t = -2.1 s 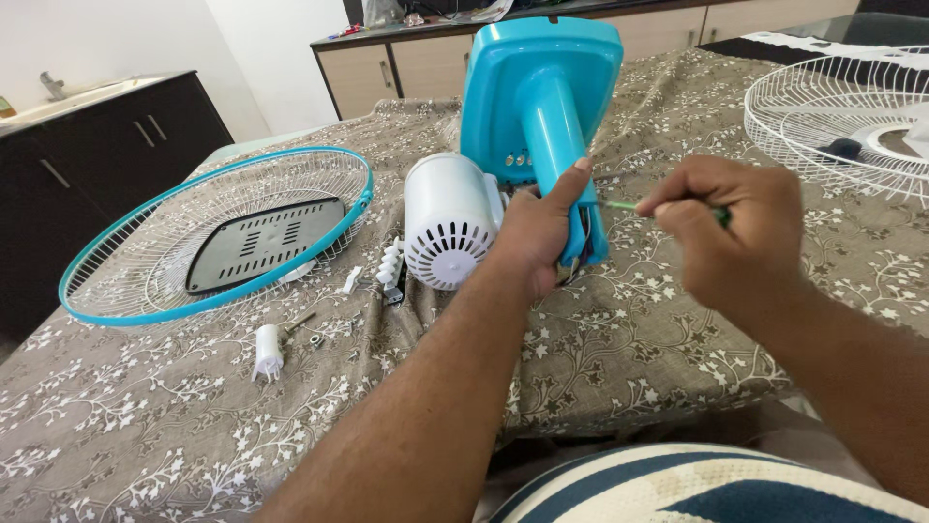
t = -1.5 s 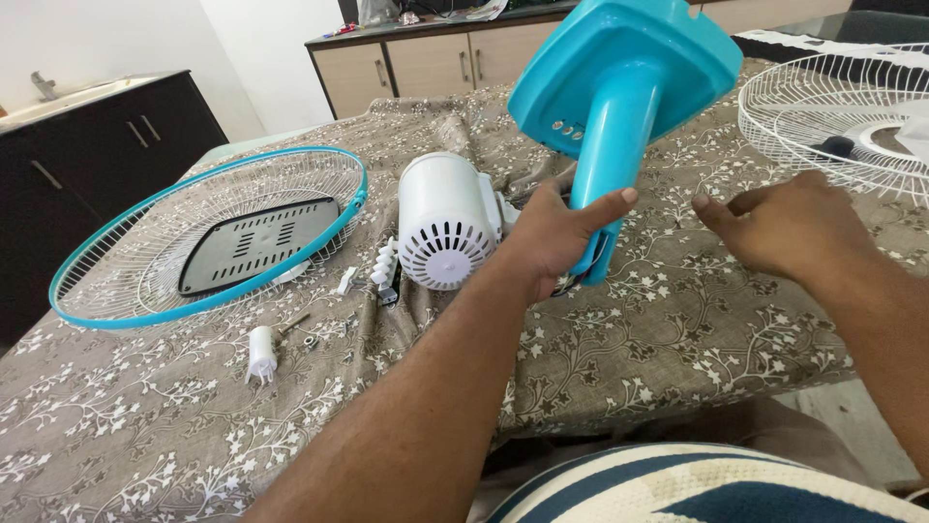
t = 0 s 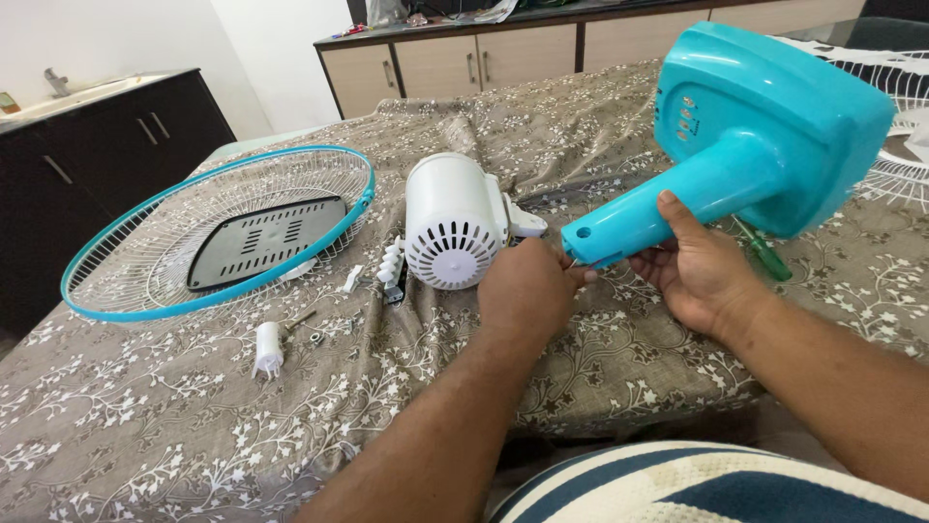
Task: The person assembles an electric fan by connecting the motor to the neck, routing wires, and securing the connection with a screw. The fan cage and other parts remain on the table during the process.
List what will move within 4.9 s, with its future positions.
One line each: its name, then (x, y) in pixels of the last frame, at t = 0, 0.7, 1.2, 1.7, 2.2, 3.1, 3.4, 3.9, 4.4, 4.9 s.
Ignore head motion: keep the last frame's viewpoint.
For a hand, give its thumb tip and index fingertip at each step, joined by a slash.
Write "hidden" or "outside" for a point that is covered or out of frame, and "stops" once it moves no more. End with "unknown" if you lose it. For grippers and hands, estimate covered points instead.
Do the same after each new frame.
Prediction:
turquoise fan base with neck: (740, 163) (748, 163) (763, 166) (766, 163) (743, 149) (701, 151) (702, 154) (702, 153) (700, 148) (687, 142)
white fan motor: (453, 221) (453, 221) (453, 221) (453, 221) (453, 221) (453, 221) (453, 221) (471, 243) (458, 239) (455, 238)
left hand: (594, 275)/(566, 282) (580, 264)/(570, 255) (543, 243)/(555, 260) (564, 233)/(571, 245) (553, 214)/(558, 219) (544, 207)/(553, 216) (556, 162)/(543, 169) (516, 211)/(506, 201) (521, 202)/(508, 189) (513, 202)/(503, 190)
right hand: (667, 197)/(649, 210) (667, 197)/(652, 207) (677, 192)/(657, 204) (671, 189)/(651, 201) (652, 177)/(642, 188) (620, 177)/(618, 186) (621, 178)/(615, 187) (620, 184)/(613, 191) (627, 169)/(623, 180) (616, 153)/(606, 166)

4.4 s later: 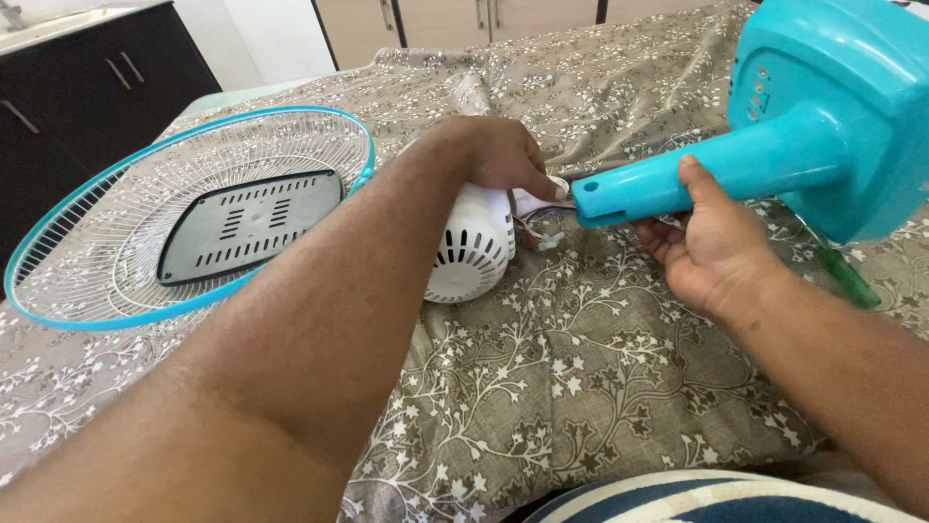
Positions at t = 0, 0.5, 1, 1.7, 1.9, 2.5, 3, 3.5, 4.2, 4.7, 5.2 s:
turquoise fan base with neck: (798, 145) (782, 136) (765, 136) (746, 123) (745, 122) (745, 135) (745, 135) (745, 135) (746, 132) (719, 125) (713, 129)
left hand: (555, 201)/(535, 181) (546, 202)/(531, 184) (525, 214)/(529, 175) (544, 220)/(527, 173) (563, 199)/(554, 146) (541, 204)/(548, 167) (541, 201)/(545, 169) (531, 202)/(542, 167) (519, 214)/(535, 163) (517, 204)/(534, 172) (511, 211)/(526, 169)
right hand: (690, 164)/(680, 176) (677, 143)/(660, 157) (656, 145)/(641, 158) (643, 130)/(628, 143) (643, 130)/(623, 145) (547, 223)/(544, 217) (544, 213)/(535, 221) (569, 197)/(560, 212) (632, 134)/(610, 153) (616, 129)/(594, 146) (608, 141)/(594, 156)

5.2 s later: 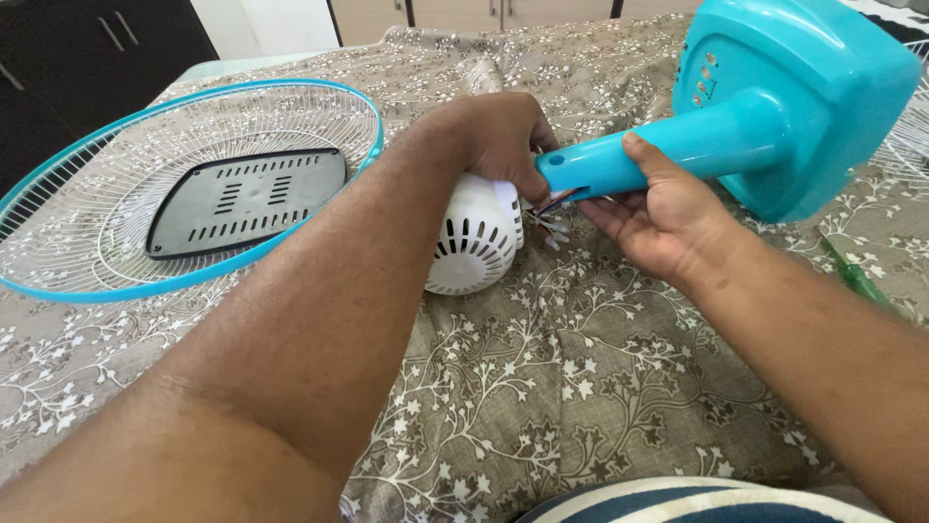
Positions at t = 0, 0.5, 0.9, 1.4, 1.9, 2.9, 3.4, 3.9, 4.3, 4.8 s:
turquoise fan base with neck: (750, 131) (753, 138) (758, 135) (764, 128) (763, 134) (763, 135) (759, 135) (781, 125) (756, 149) (756, 149)
left hand: (531, 205)/(547, 163) (534, 214)/(552, 155) (534, 209)/(553, 159) (532, 207)/(556, 160) (531, 208)/(551, 161) (534, 208)/(551, 165) (535, 212)/(553, 164) (555, 128)/(563, 93) (559, 148)/(557, 124) (316, 320)/(309, 298)
right hand: (634, 138)/(616, 153) (632, 153)/(611, 157) (646, 145)/(610, 167) (563, 221)/(560, 126) (561, 224)/(574, 152) (563, 225)/(578, 156) (564, 226)/(572, 159) (588, 170)/(606, 118) (580, 211)/(598, 203) (491, 401)/(502, 378)

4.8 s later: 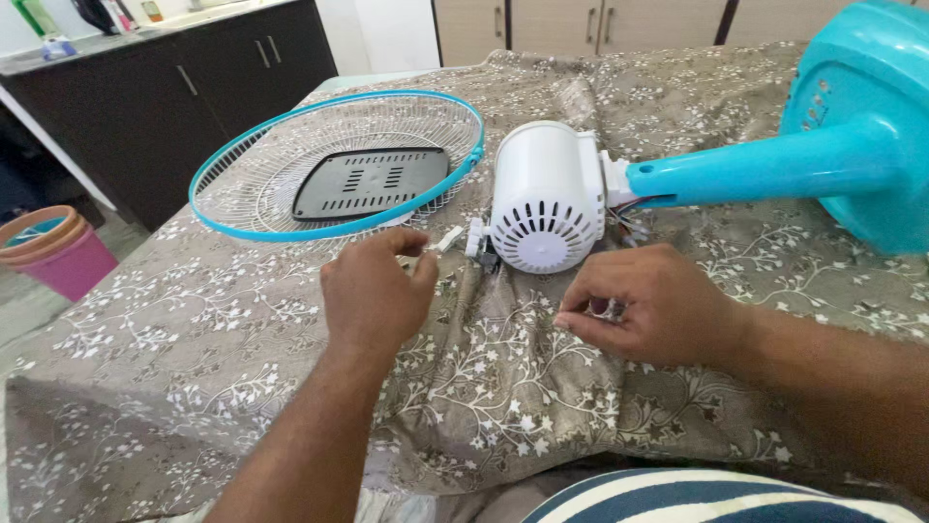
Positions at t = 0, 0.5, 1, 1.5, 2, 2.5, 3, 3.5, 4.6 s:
long metal screw: (398, 272) (398, 272) (398, 272) (398, 272) (451, 241) (511, 205) (583, 163) hidden hidden
left hand: (430, 257)/(426, 241) (402, 302)/(413, 291) (434, 275)/(433, 271) (525, 305)/(534, 310) (391, 275)/(388, 272) (424, 230)/(423, 224) (576, 172)/(578, 153) (625, 145)/(646, 146) (687, 160)/(699, 139)
right hand: (562, 328)/(573, 315) (515, 363)/(520, 342) (524, 352)/(522, 321) (537, 323)/(537, 300) (531, 322)/(537, 300) (578, 283)/(585, 265) (685, 239)/(676, 250) (701, 240)/(697, 241) (710, 241)/(702, 238)

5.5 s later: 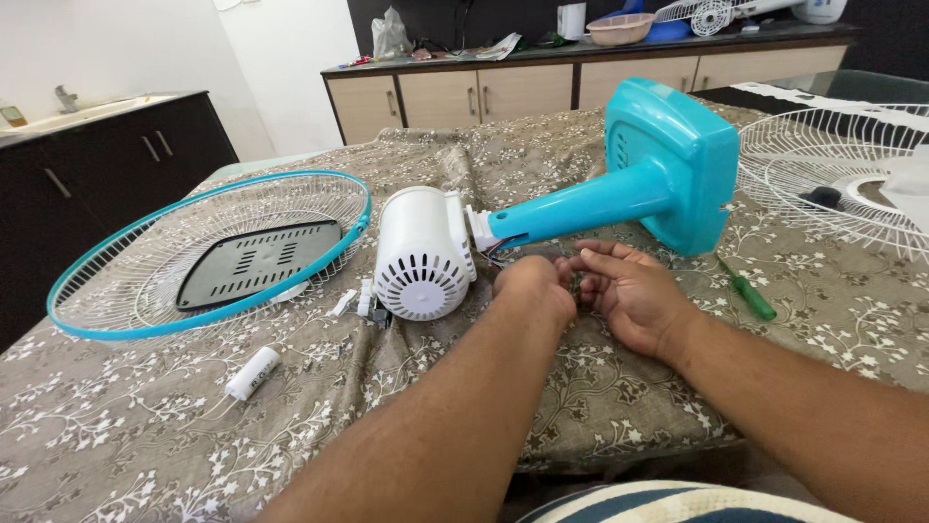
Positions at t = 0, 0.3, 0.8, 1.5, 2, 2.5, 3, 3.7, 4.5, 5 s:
green screwdriver: (748, 292) (748, 292) (748, 292) (735, 277) (629, 237) (524, 143) (505, 155) (492, 156) (476, 163) (480, 163)
left hand: (538, 257)/(542, 252) (529, 250)/(519, 240) (525, 258)/(509, 234) (524, 257)/(505, 233) (524, 255)/(505, 235) (517, 247)/(504, 234) (516, 248)/(506, 236) (519, 247)/(510, 236) (517, 248)/(510, 240) (519, 252)/(514, 243)
right hand: (590, 254)/(584, 250) (591, 255)/(587, 251) (597, 249)/(592, 248) (732, 298)/(750, 269) (651, 211)/(616, 235) (520, 154)/(515, 151) (498, 160)/(500, 161) (479, 172)/(499, 143) (474, 151)/(455, 122) (476, 149)/(459, 123)

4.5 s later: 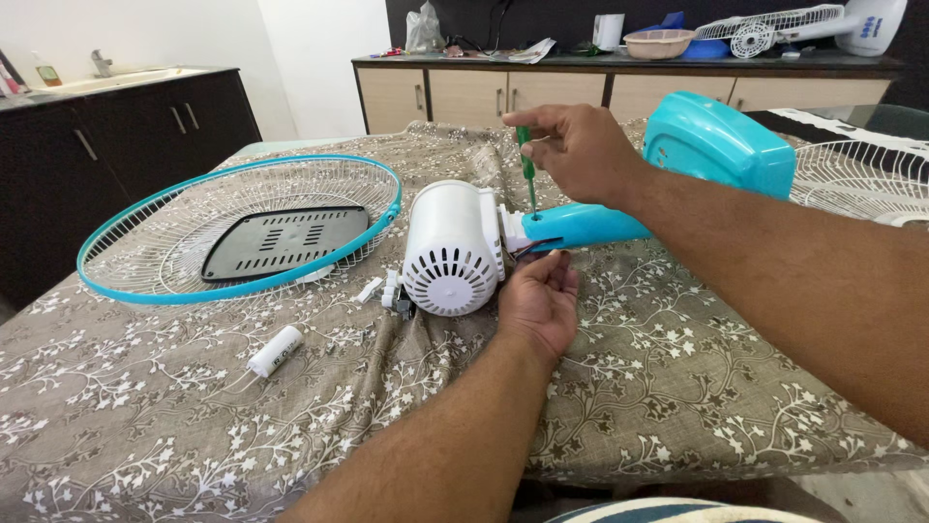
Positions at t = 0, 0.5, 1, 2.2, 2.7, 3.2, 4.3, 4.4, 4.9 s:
green screwdriver: (527, 163) (530, 163) (535, 161) (534, 165) (536, 164) (546, 165) (545, 166) (547, 166) (537, 166)
right hand: (524, 150)/(508, 120) (526, 149)/(511, 122) (538, 147)/(523, 114) (522, 143)/(518, 123) (525, 141)/(531, 120) (543, 139)/(539, 122) (535, 146)/(548, 122) (537, 150)/(546, 122) (528, 146)/(529, 113)

